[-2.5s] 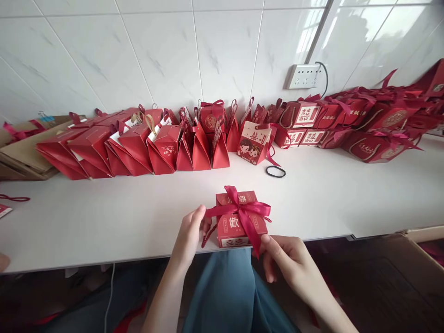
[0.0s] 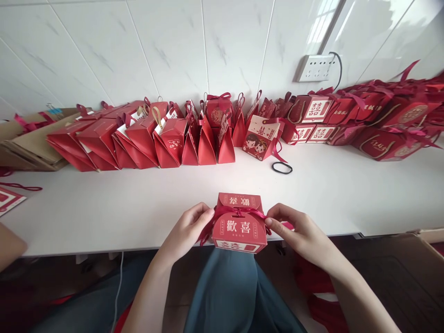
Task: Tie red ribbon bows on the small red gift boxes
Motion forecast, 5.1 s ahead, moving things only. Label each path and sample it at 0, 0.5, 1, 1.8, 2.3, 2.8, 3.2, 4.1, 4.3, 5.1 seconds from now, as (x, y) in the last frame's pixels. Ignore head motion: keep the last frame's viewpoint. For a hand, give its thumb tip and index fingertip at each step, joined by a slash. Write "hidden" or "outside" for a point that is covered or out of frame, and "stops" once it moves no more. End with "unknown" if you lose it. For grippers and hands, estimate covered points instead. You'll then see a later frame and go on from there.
left hand: (214, 208)/(207, 225) (207, 204)/(199, 221) (210, 205)/(202, 224) (218, 214)/(207, 229) (218, 213)/(208, 229) (215, 226)/(214, 228) (218, 218)/(225, 218) (232, 192)/(233, 195) (233, 202)/(235, 204) (240, 201)/(245, 214)
right hand: (263, 218)/(266, 227) (268, 219)/(271, 226) (273, 222)/(274, 234) (267, 221)/(272, 228) (272, 219)/(282, 237) (239, 208)/(233, 211) (242, 207)/(242, 201) (241, 211)/(236, 215) (244, 208)/(240, 211) (246, 201)/(247, 203)

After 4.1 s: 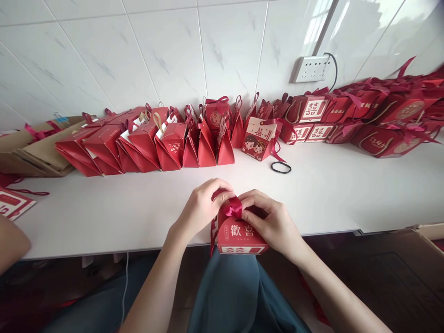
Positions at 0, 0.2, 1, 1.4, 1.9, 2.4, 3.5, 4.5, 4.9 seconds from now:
left hand: (231, 192)/(232, 195) (232, 202)/(234, 203) (238, 200)/(243, 212) (236, 201)/(240, 218) (235, 203)/(237, 222) (230, 203)/(233, 222) (225, 211)/(216, 229) (218, 213)/(206, 233) (219, 211)/(207, 231)
right hand: (240, 209)/(235, 213) (242, 207)/(238, 210) (244, 200)/(245, 202) (248, 202)/(246, 203) (248, 214)/(244, 213) (255, 211)/(249, 214) (249, 217)/(266, 233) (258, 209)/(269, 220) (256, 210)/(270, 228)

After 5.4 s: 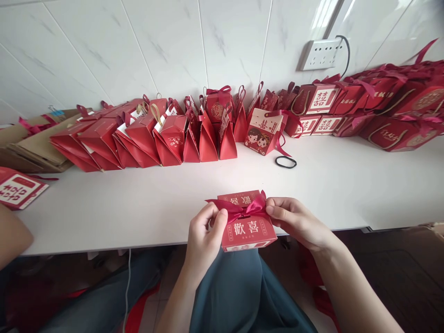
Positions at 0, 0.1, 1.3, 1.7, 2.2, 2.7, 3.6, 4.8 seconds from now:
red gift box with ribbon and red cord handles: (246, 220) (247, 220) (244, 221) (244, 222) (244, 221) (245, 219) (245, 220) (228, 213)
left hand: (222, 211)/(210, 230) (223, 210)/(210, 229) (219, 186)/(215, 185) (235, 182)/(229, 179) (237, 191)/(232, 189) (213, 201)/(200, 228) (222, 211)/(206, 230) (202, 220)/(195, 201)
right hand: (265, 206)/(277, 221) (266, 206)/(278, 220) (265, 183)/(265, 183) (240, 179)/(240, 175) (235, 187)/(235, 188) (272, 194)/(287, 222) (266, 203)/(279, 221) (254, 227)/(252, 187)

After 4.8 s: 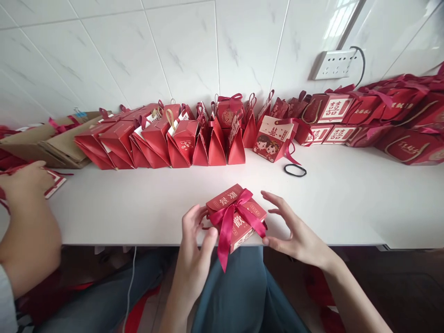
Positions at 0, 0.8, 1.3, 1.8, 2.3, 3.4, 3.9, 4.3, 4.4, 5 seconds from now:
red gift box with ribbon and red cord handles: (235, 217) (234, 216) (244, 218) (257, 227) (287, 224) outside outside hidden hidden hidden
left hand: (210, 222)/(203, 204) (216, 240)/(209, 227) (220, 259)/(215, 264) (229, 233)/(227, 239) (235, 214)/(235, 222) (277, 222)/(273, 205) unknown
right hand: (261, 234)/(260, 193) (247, 239)/(250, 184) (256, 242)/(273, 189) (266, 250)/(298, 199) (294, 253)/(349, 207) outside outside outside outside (307, 137)/(311, 132)

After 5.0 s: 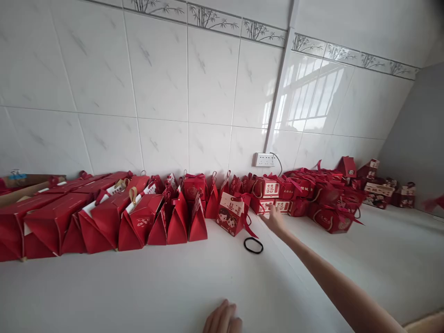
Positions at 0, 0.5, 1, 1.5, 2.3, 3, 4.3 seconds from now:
red gift box with ribbon and gold rope handles: (266, 188) (266, 187) (237, 218) (191, 275) (191, 275) (199, 275) (200, 276)
right hand: (261, 211)/(264, 206) (263, 190)/(279, 187) (247, 232)/(247, 209) (214, 285)/(217, 233) (222, 236)/(224, 256) (215, 254)/(230, 285) (219, 260)/(229, 274)

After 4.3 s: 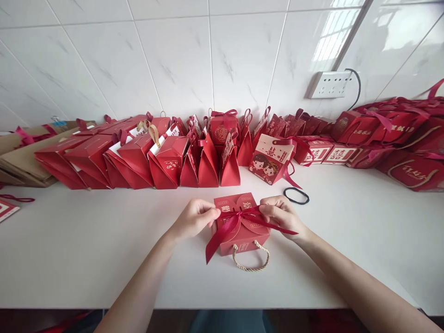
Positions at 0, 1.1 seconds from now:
red gift box with ribbon and gold rope handles: (239, 225) (235, 212)
left hand: (219, 212)/(203, 224) (214, 198)/(207, 210)
right hand: (257, 208)/(270, 223) (247, 234)/(244, 181)

